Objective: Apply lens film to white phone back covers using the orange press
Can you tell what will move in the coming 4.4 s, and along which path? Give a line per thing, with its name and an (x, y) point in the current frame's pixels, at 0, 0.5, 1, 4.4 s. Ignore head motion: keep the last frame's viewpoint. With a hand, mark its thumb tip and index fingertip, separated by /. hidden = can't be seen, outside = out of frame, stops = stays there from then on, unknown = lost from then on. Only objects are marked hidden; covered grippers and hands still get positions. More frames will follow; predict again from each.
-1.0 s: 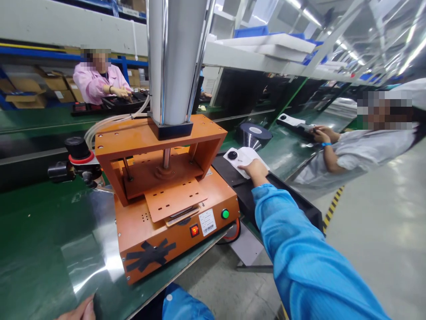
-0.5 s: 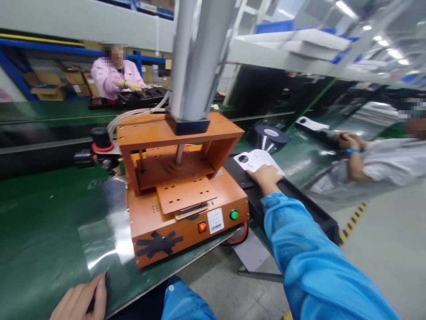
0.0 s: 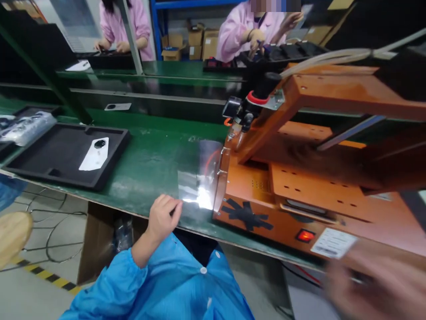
white phone back cover: outside (405, 223) hidden hidden
small clear film sheet: (188, 187) (188, 189) (184, 186) (148, 115)
left hand: (178, 202)/(181, 205) (185, 192)/(187, 182) (180, 195)/(180, 194) (143, 121)/(142, 121)

